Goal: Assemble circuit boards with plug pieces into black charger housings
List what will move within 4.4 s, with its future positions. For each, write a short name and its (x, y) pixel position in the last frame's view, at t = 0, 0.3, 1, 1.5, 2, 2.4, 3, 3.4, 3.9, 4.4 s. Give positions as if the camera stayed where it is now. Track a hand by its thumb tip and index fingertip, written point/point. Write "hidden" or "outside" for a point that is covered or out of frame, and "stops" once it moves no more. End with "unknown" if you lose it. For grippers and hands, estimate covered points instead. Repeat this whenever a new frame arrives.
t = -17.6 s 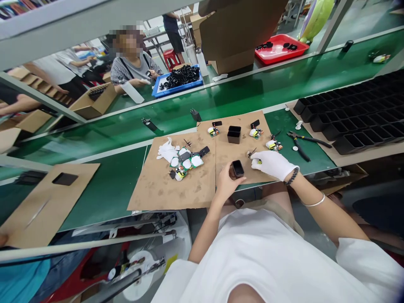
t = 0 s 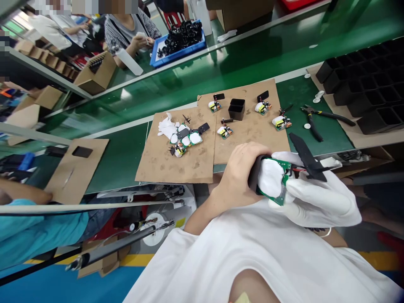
black charger housing: (255, 174) (254, 171) (246, 148) (244, 161) (252, 151) (252, 151) (259, 146) (254, 146) (247, 147) (248, 145)
circuit board with plug piece: hidden (267, 172) (248, 145) (245, 155) (253, 148) (253, 148) hidden hidden hidden hidden
left hand: (288, 191)/(276, 159) (282, 182)/(270, 153) (254, 155)/(249, 137) (246, 177)/(257, 158) (264, 165)/(257, 141) (263, 164)/(256, 142) (258, 151)/(256, 138) (257, 153)/(251, 134) (250, 156)/(247, 140) (245, 143)/(249, 137)

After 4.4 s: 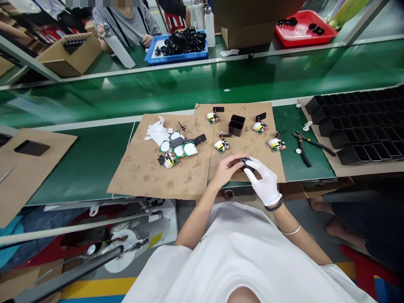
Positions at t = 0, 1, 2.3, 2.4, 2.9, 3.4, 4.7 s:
black charger housing: (247, 165) (259, 167) (262, 165) (260, 165) (267, 168) (265, 168) (269, 164)
left hand: (245, 163)/(248, 157) (257, 168)/(258, 157) (251, 167)/(256, 153) (250, 165)/(255, 153) (239, 166)/(239, 158) (246, 173)/(245, 159) (248, 165)/(247, 160)
right hand: (246, 169)/(244, 162) (251, 170)/(251, 161) (250, 169)/(246, 164) (249, 169)/(246, 166) (254, 168)/(255, 164) (255, 169)/(256, 164) (256, 166)/(258, 161)

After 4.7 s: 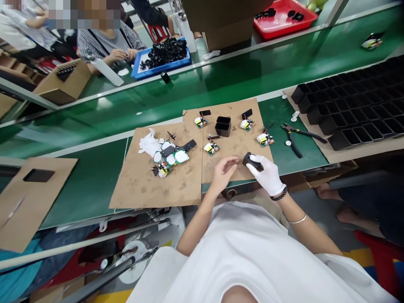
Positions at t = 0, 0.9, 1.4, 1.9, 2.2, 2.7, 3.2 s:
black charger housing: (252, 162) (232, 158) (232, 80) (210, 92) stops
circuit board with plug piece: (211, 148) (211, 148) (211, 148) (211, 148) (207, 145) (274, 140) (256, 179)
black charger housing: (222, 130) (222, 130) (222, 130) (222, 130) (222, 130) (222, 130) (225, 149)
left hand: (238, 164)/(237, 159) (230, 171)/(237, 168) (233, 171)/(236, 168) (234, 170)/(235, 167) (236, 172)/(238, 170) (224, 143)/(213, 132) (233, 151)/(223, 143)
right hand: (246, 164)/(248, 158) (249, 153)/(243, 153) (239, 77)/(244, 76) (213, 101)/(216, 99) (203, 153)/(206, 147) (284, 139)/(278, 134) (266, 175)/(257, 171)

